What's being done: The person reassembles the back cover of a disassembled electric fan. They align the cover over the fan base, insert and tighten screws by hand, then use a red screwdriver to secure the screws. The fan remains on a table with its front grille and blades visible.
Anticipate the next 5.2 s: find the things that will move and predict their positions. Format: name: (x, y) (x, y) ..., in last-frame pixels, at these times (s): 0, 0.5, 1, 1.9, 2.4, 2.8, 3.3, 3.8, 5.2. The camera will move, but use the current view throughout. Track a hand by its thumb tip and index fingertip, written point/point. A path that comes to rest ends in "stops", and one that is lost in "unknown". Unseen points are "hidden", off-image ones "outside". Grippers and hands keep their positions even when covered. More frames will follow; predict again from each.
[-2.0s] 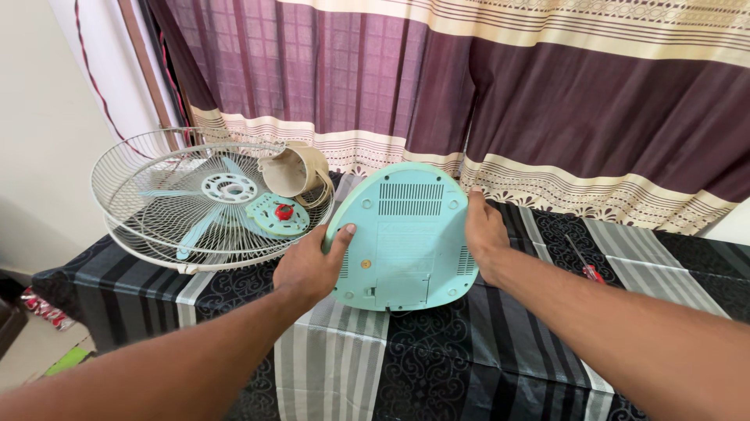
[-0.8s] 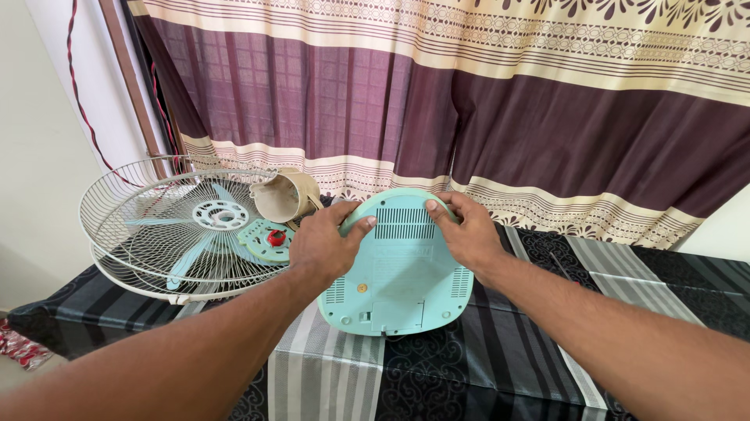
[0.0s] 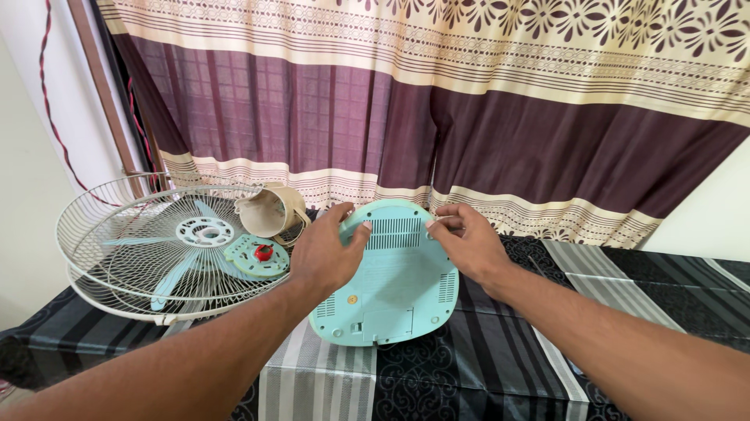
left hand: (366, 225)/(349, 205) (406, 209)/(388, 184) (429, 223)/(433, 219) (529, 268)/(523, 268) (531, 272)/(527, 273) (519, 270)/(515, 273) (509, 287)/(504, 286) (508, 294)/(505, 291) (527, 253)/(523, 248)
right hand: (429, 224)/(438, 212) (451, 232)/(454, 220) (476, 233)/(476, 225) (557, 272)/(554, 263) (560, 273)/(558, 269) (539, 276)/(541, 272) (522, 287)/(523, 285) (510, 295)/(510, 293) (529, 255)/(531, 254)

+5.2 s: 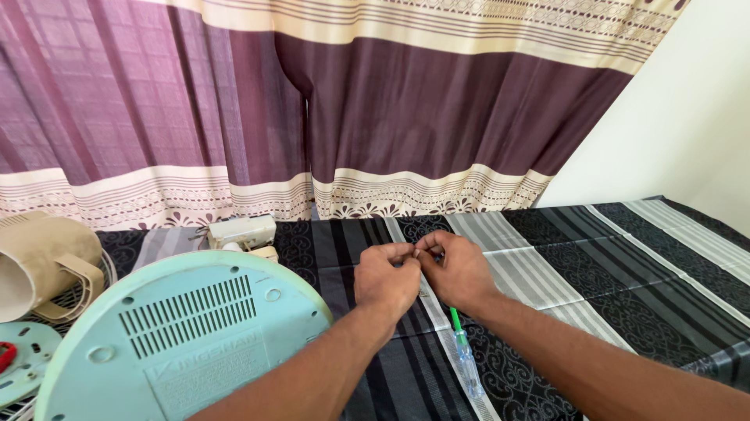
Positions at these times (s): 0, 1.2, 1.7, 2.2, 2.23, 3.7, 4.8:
turquoise fan base cover: (187, 349) (187, 349) (187, 349) (187, 349) (187, 349) (205, 378) (207, 376)
metal screw: hidden (445, 276) (385, 290) (253, 319) (247, 316) (233, 280) (235, 271)
left hand: (414, 257)/(410, 246) (433, 267)/(437, 280) (373, 282)/(383, 288) (195, 304)/(197, 299) (191, 304)/(189, 293) (236, 299)/(206, 251) (238, 298)/(203, 252)
right hand: (418, 255)/(421, 251) (460, 284)/(451, 280) (397, 296)/(387, 293) (242, 323)/(249, 322) (238, 323)/(247, 323) (235, 289)/(242, 290) (234, 275)/(240, 279)

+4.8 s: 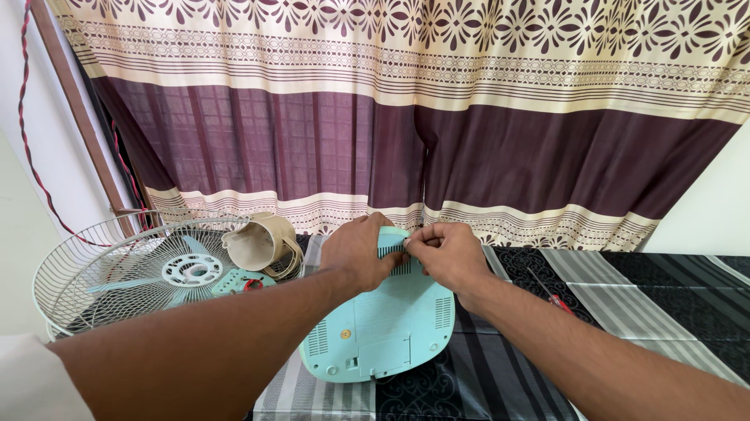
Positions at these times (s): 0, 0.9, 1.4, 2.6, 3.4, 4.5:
right hand: (407, 243)/(407, 248) (404, 246)/(406, 262) (408, 239)/(422, 243) (410, 238)/(426, 245) (401, 243)/(400, 259) (402, 244)/(403, 256)

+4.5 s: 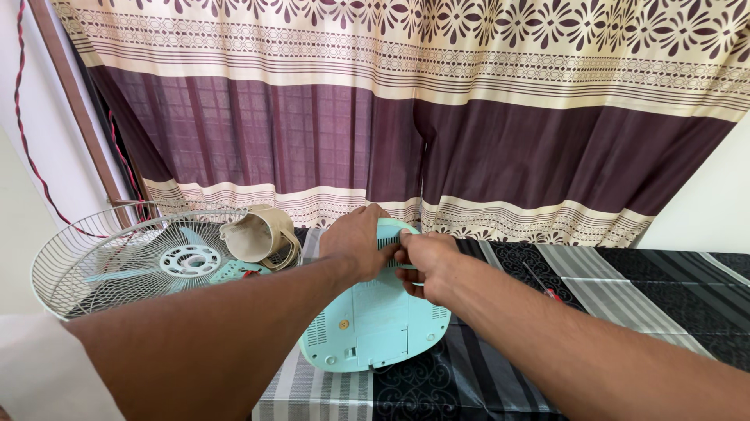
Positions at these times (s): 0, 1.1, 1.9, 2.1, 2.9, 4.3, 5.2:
left hand: (398, 248)/(381, 222) (421, 217)/(406, 198) (470, 241)/(461, 235) (493, 242)/(487, 239) (554, 269)/(546, 268) (559, 264)/(565, 290) (546, 269)/(558, 294)
right hand: (401, 234)/(402, 246) (450, 219)/(449, 230) (484, 224)/(486, 238) (509, 233)/(509, 245) (576, 268)/(571, 270) (585, 284)/(583, 290) (560, 310)/(559, 308)

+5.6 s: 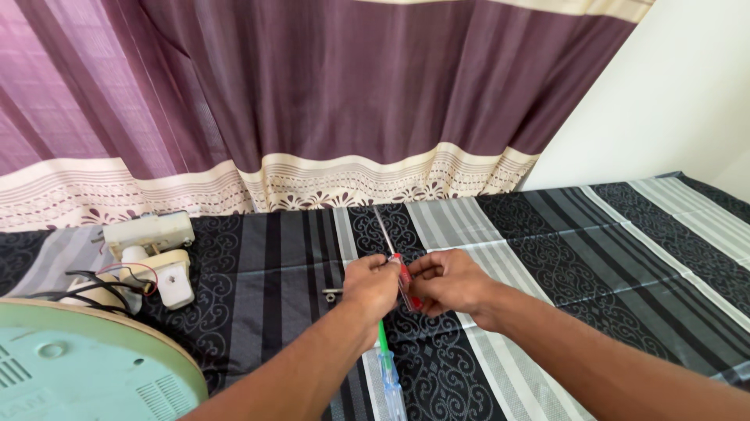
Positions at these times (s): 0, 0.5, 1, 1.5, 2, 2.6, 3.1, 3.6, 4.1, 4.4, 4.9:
turquoise fan base cover: (82, 372) (82, 372) (82, 372) (82, 372) (82, 372) (26, 408) (28, 417) outside outside outside outside
red-handled screwdriver: (400, 264) (374, 255) (335, 257) (281, 267) (76, 384) outside outside outside outside outside outside
left hand: (395, 263)/(394, 264) (371, 246)/(365, 245) (348, 257)/(333, 261) (283, 278)/(294, 273) (67, 395)/(78, 344) outside outside outside outside outside outside
right hand: (405, 288)/(407, 282) (375, 272)/(378, 267) (326, 280)/(329, 275) (284, 276)/(273, 293) (131, 379)/(132, 403) outside outside outside outside outside outside

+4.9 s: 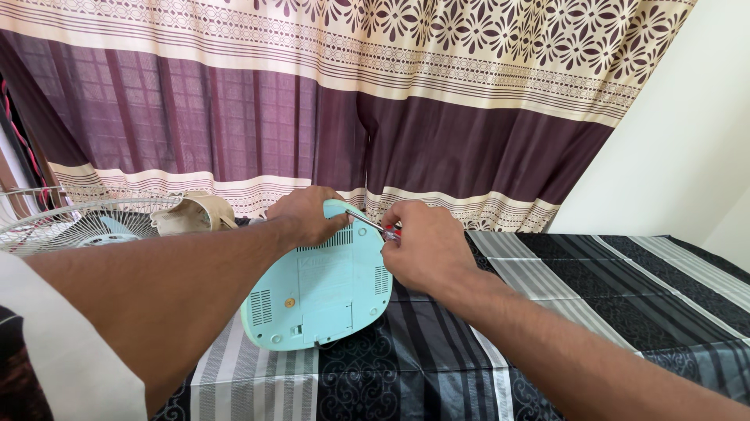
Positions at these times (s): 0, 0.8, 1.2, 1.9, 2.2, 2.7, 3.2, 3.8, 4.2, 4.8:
left hand: (351, 222)/(340, 208) (350, 222)/(340, 206) (351, 219)/(339, 204) (363, 227)/(382, 229) (374, 221)/(388, 220) (371, 217)/(386, 217) (377, 216)/(381, 223) (369, 212)/(384, 215) (368, 216)/(383, 220) (369, 214)/(386, 226)
right hand: (392, 244)/(388, 229) (381, 245)/(390, 239) (393, 249)/(395, 237) (394, 225)/(391, 232) (386, 224)/(381, 234) (389, 246)/(404, 230) (390, 225)/(392, 258) (370, 258)/(408, 228) (385, 251)/(396, 226) (389, 227)/(376, 260)

